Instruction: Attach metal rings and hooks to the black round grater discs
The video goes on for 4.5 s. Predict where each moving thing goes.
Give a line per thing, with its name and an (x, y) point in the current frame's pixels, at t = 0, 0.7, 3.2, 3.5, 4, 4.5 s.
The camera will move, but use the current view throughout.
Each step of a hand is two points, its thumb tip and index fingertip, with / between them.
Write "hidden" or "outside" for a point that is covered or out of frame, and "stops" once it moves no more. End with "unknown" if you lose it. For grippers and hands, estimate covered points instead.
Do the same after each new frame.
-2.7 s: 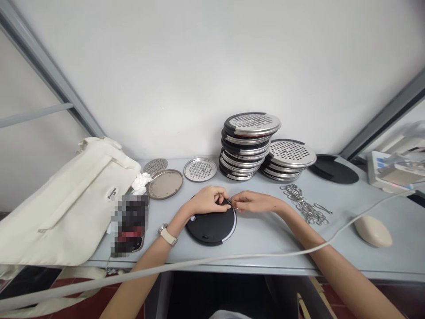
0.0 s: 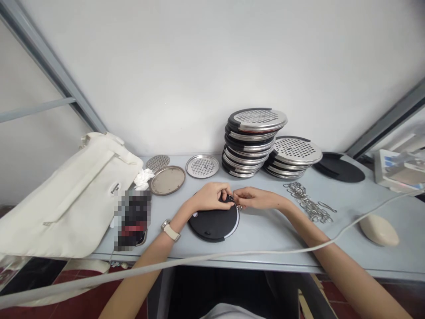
right hand: (235, 202)/(242, 208) (236, 202)/(243, 208) (239, 203)/(244, 208) (240, 203)/(244, 206) (234, 195)/(240, 199) (231, 196)/(236, 202)

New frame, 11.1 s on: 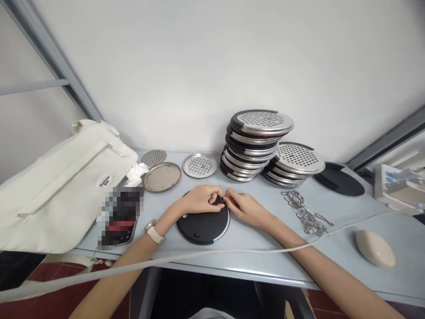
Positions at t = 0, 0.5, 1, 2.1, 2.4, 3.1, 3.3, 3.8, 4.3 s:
right hand: (226, 200)/(228, 203) (226, 203)/(232, 208) (227, 203)/(233, 209) (227, 202)/(232, 211) (227, 202)/(233, 211) (227, 202)/(232, 211) stops

